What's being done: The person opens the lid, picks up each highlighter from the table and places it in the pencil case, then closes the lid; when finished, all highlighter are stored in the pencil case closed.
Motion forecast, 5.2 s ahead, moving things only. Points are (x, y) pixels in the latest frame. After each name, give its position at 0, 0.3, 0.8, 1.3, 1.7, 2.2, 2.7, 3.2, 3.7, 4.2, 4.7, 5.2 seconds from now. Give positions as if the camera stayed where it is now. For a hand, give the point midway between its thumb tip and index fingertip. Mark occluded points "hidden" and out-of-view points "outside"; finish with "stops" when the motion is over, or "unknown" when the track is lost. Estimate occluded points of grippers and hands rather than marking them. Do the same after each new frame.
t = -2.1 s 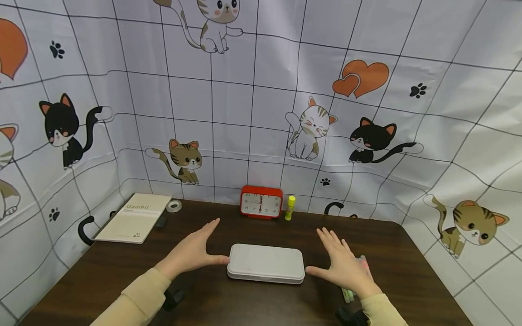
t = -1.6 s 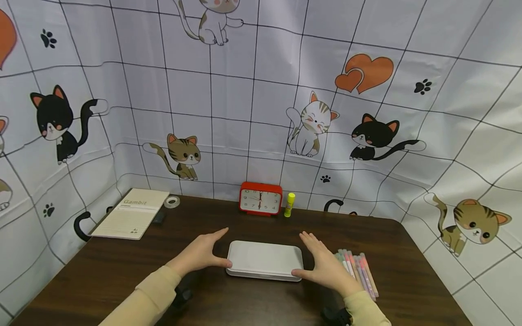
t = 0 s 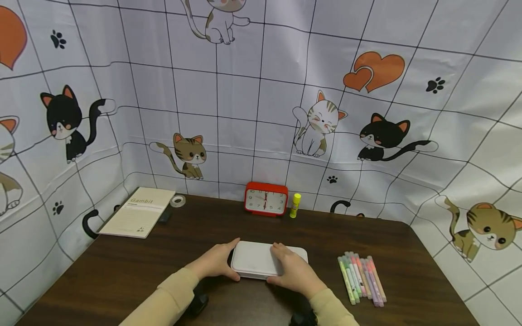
right hand: (266, 262) (267, 263) (267, 265) (269, 268) (270, 270) (270, 272) (268, 268) (271, 261) (280, 257) (298, 249) (307, 239) (307, 229)

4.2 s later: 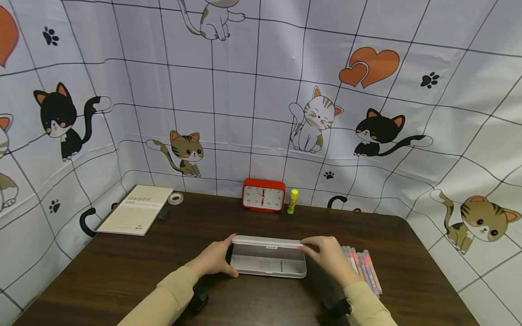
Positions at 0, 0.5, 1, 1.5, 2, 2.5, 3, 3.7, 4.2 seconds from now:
white pencil case: (268, 257) (269, 254) (270, 249) stops
right hand: (296, 245) (304, 234) (304, 225) (302, 220) (302, 220) (310, 225) (342, 243) (373, 271) (373, 272)

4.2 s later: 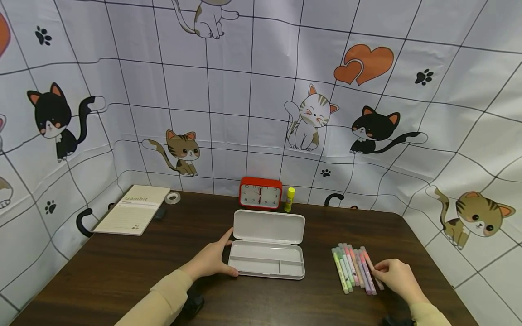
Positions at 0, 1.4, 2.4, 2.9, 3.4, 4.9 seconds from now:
orange highlighter: (373, 269) (332, 247) (281, 251) (276, 250) stops
right hand: (369, 269) (334, 252) (285, 252) (282, 248) (298, 247) (366, 269)

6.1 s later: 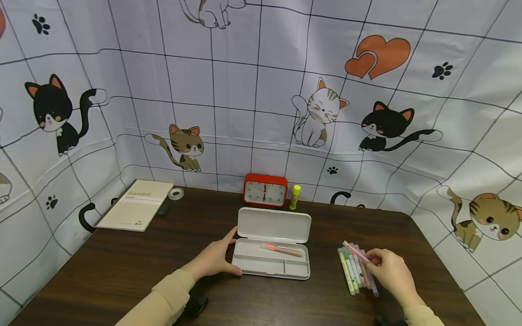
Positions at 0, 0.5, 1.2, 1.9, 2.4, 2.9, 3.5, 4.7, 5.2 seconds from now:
pink-purple highlighter: (360, 255) (329, 250) (284, 250) stops
lavender highlighter: (370, 274) (370, 274) (370, 274) (370, 274) hidden hidden (372, 274) (372, 263) (347, 254)
right hand: (362, 260) (331, 254) (291, 252) (295, 247) (323, 250) (350, 258) (367, 270) (371, 266) (347, 257)

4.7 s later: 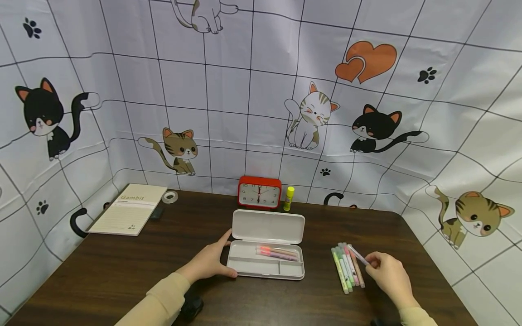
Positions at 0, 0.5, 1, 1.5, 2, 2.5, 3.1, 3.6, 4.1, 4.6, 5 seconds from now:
lavender highlighter: (365, 262) (340, 253) (313, 254) (284, 252) (273, 255) stops
right hand: (363, 264) (340, 256) (313, 256) (289, 256) (274, 255) (282, 250) (309, 252) (341, 257) (354, 266) (357, 267) (362, 267)

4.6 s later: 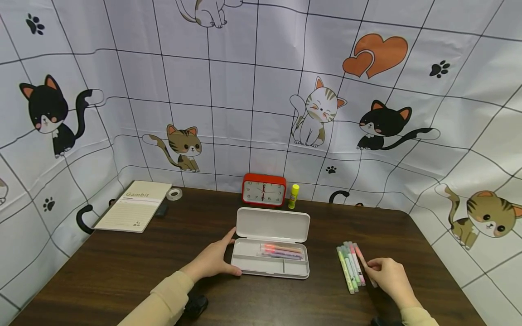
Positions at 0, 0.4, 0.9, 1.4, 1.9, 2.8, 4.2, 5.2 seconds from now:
peach highlighter: (365, 264) (368, 262) (354, 254) (327, 249) (300, 249) (280, 250) (281, 255) (281, 255)
right hand: (363, 267) (368, 268) (356, 260) (330, 253) (302, 252) (282, 248) (332, 254) (355, 264)

